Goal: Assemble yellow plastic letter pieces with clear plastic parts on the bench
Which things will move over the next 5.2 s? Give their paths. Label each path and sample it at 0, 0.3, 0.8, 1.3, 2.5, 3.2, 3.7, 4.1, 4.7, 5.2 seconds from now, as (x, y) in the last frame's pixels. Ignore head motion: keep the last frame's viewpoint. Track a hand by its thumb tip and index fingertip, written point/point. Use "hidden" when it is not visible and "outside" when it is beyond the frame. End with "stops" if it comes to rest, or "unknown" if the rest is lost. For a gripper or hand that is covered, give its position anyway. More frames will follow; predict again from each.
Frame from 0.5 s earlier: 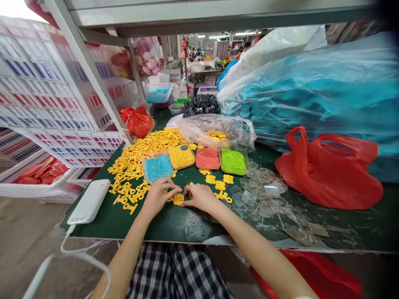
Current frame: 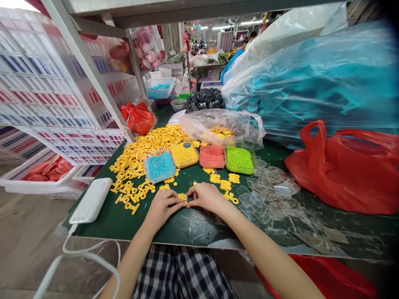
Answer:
left hand: (185, 203)/(185, 203) (186, 204)/(186, 203) (181, 199)/(183, 199) (189, 206)/(189, 205) (176, 200)/(175, 201) (184, 202)/(183, 204) (178, 190)/(180, 189) (201, 181)/(206, 178) (191, 177)/(195, 177) (192, 179)/(196, 179)
right hand: (186, 207)/(187, 197) (189, 203)/(187, 196) (189, 203)/(187, 196) (192, 198)/(187, 196) (187, 202)/(186, 198) (187, 201)/(186, 199) (183, 177)/(174, 182) (216, 168)/(205, 171) (249, 150)/(241, 153) (256, 184)/(255, 185)

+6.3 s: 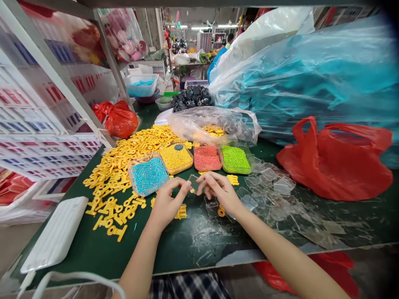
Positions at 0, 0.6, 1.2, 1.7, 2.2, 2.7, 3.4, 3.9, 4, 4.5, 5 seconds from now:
clear square plastic cover: (194, 183) (190, 191) (181, 202) (180, 210) (178, 200) (178, 200) (182, 205) (178, 210) (178, 210) stops
left hand: (191, 183)/(190, 193) (185, 183)/(188, 194) (179, 214)/(180, 198) (178, 218)/(179, 203) (176, 208)/(174, 196) (179, 211)/(175, 197) (183, 216)/(180, 200) (174, 217)/(175, 203) (176, 219)/(177, 205) (178, 220)/(179, 202) (178, 217)/(180, 205)
right hand: (203, 176)/(197, 184) (195, 188)/(194, 203) (181, 206)/(179, 215) (184, 217)/(179, 203) (181, 210)/(181, 207) (180, 210)/(181, 213) (187, 214)/(187, 216) (194, 189)/(198, 194) (191, 196)/(190, 194) (185, 217)/(183, 207) (185, 218)/(186, 209)

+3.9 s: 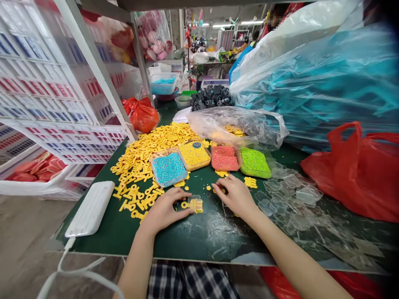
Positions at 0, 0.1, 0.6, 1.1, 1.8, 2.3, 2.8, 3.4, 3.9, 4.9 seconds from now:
yellow slotted plastic piece with ring handle: (196, 205) (195, 205) (196, 204) (197, 204) (214, 179) hidden hidden hidden hidden hidden
clear square plastic cover: (196, 203) (196, 204) (196, 204) (198, 204) (216, 179) hidden hidden hidden hidden hidden
yellow slotted plastic piece: hidden hidden hidden hidden hidden (241, 196) (230, 187) (229, 187) (231, 186) (211, 196)
left hand: (192, 209)/(194, 196) (194, 211)/(195, 198) (195, 212)/(196, 196) (195, 210)/(197, 199) (201, 210)/(200, 191) (146, 182)/(152, 178) (144, 180)/(145, 180) (139, 171)/(137, 172) (136, 169)/(135, 171) (146, 170)/(144, 171)
right hand: (213, 186)/(215, 191) (209, 191)/(208, 190) (203, 211)/(201, 201) (202, 212)/(202, 204) (217, 174)/(213, 172) (225, 163)/(223, 159) (229, 192)/(228, 186) (226, 188)/(230, 181) (226, 185)/(230, 184) (216, 201)/(212, 198)

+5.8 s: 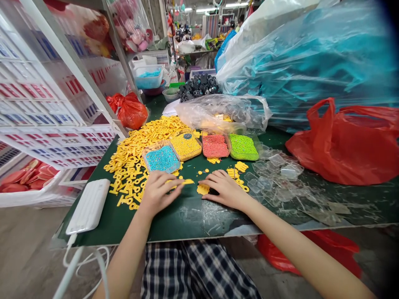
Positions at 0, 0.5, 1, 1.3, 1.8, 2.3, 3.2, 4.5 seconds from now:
yellow T-shaped ring piece: (186, 182) (191, 186) hidden hidden hidden hidden (189, 193) (188, 193)
left hand: (180, 183)/(181, 183) (188, 186)/(186, 190) (201, 198)/(197, 197) (199, 197)/(201, 195) (195, 193)/(199, 192) (197, 199)/(203, 192) (170, 159)/(170, 159) (173, 163)/(170, 161)
right hand: (202, 197)/(199, 186) (203, 199)/(207, 189) (202, 200)/(206, 189) (203, 196)/(206, 189) (203, 196)/(205, 188) stops

